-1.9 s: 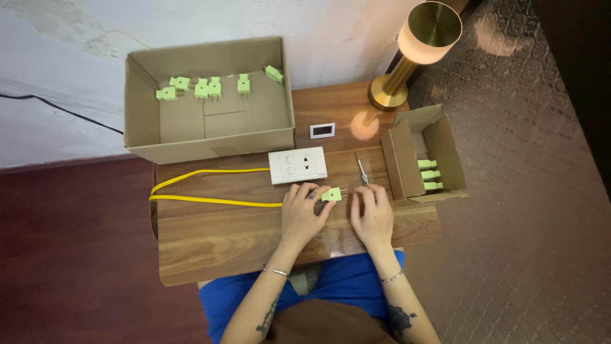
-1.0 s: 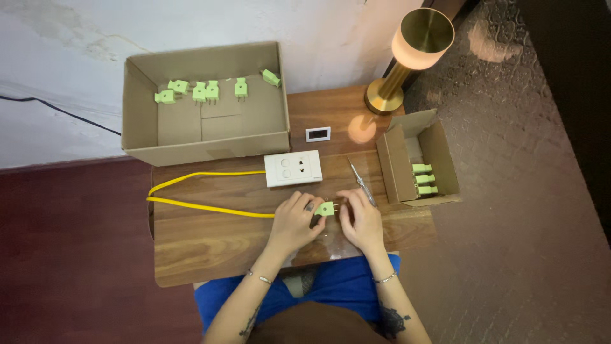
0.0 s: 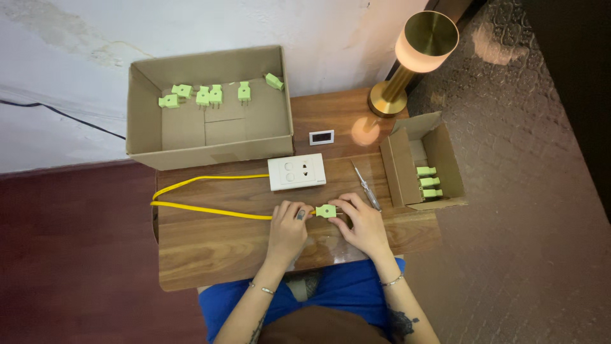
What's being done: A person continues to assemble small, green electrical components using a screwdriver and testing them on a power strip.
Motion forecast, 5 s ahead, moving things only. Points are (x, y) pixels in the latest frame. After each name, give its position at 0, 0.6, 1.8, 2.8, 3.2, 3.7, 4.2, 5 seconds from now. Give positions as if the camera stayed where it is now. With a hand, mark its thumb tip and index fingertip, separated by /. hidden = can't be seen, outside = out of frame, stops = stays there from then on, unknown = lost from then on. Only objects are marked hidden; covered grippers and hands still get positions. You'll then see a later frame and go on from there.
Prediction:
green plug cover: (327, 210) (340, 192) stops
right hand: (328, 219)/(327, 204) (340, 199)/(344, 184) (345, 198)/(336, 190) (341, 208)/(337, 206) (339, 209)/(337, 209) (344, 203)/(342, 202) (342, 207)/(341, 205) (338, 219)/(338, 216)

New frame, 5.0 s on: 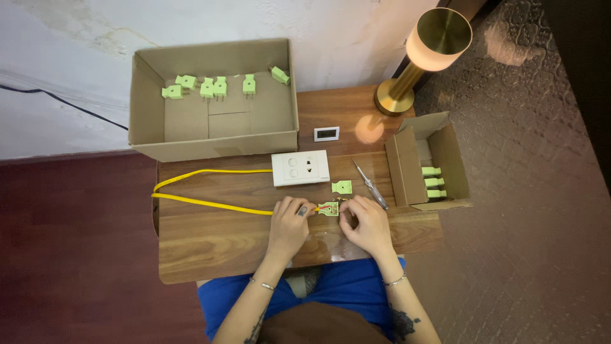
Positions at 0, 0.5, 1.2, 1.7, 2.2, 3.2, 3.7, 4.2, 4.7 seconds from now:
left hand: (312, 208)/(311, 209) (312, 209)/(310, 209) (312, 209)/(311, 209) (311, 211)/(312, 209) (302, 197)/(301, 200) (305, 198)/(306, 197) (329, 215)/(325, 202) stops
right hand: (340, 217)/(341, 213) (345, 211)/(344, 209) (347, 206)/(346, 203) (332, 216)/(334, 203) (332, 214)/(334, 202) (331, 215)/(332, 203) (344, 205)/(344, 203) (345, 204)/(344, 203) (337, 212)/(336, 211)

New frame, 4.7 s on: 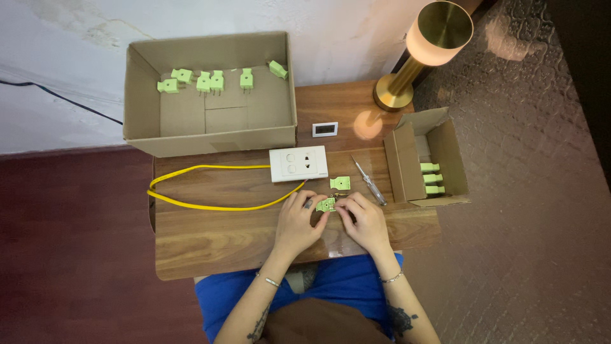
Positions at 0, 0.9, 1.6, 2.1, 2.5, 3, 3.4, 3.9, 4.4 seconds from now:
right hand: (336, 208)/(334, 207) (334, 208)/(332, 207) (344, 197)/(343, 195) (338, 202)/(336, 201) (338, 201)/(336, 199) (345, 193)/(342, 183) (348, 192)/(345, 186) (346, 193)/(351, 178) (341, 201)/(347, 198)

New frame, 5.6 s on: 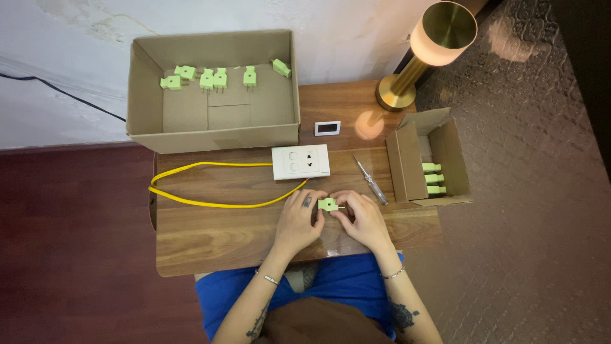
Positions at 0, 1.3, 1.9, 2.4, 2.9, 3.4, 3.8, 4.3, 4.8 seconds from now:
left hand: (316, 213)/(324, 195) (321, 208)/(324, 209) (320, 193)/(314, 202) (317, 194)/(315, 194) (316, 194)/(314, 194) (320, 200)/(316, 197) (324, 209)/(319, 206) (323, 208)/(323, 204) (320, 212)/(320, 209)

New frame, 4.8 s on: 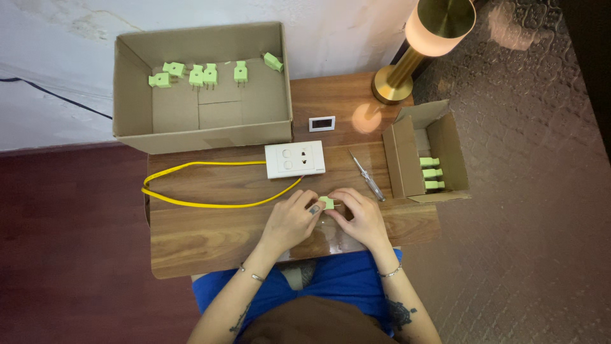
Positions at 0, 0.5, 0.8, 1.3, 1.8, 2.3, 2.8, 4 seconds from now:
left hand: (315, 212)/(316, 208) (312, 211)/(318, 207) (315, 210)/(318, 206) (315, 203)/(314, 194) (317, 201)/(317, 194) stops
right hand: (327, 209)/(326, 197) (326, 213)/(322, 196) (327, 211)/(328, 191) (332, 196)/(330, 191) (334, 197)/(331, 197) (333, 197)/(332, 197) (334, 197)/(332, 196) (323, 201)/(323, 199)

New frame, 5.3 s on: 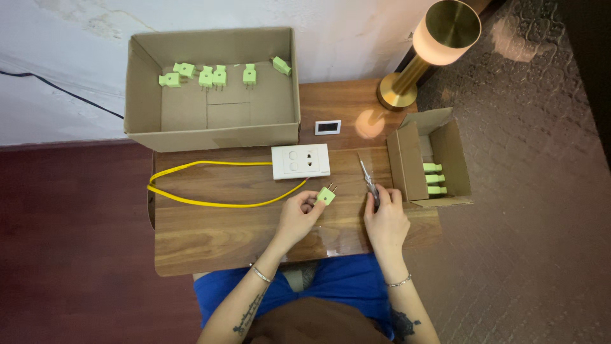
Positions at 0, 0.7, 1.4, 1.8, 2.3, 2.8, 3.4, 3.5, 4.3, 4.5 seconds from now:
clear-handled tester screwdriver: (369, 182) (363, 206) (351, 209) (349, 209) (350, 214) (352, 211) stops
right hand: (368, 196)/(375, 189) (367, 215)/(368, 210) (358, 217)/(354, 214) (357, 218)/(351, 213) (351, 222)/(359, 223) (356, 221)/(363, 214) (353, 218)/(358, 220) (355, 214)/(357, 214) (354, 216)/(363, 217) (349, 217)/(359, 211)

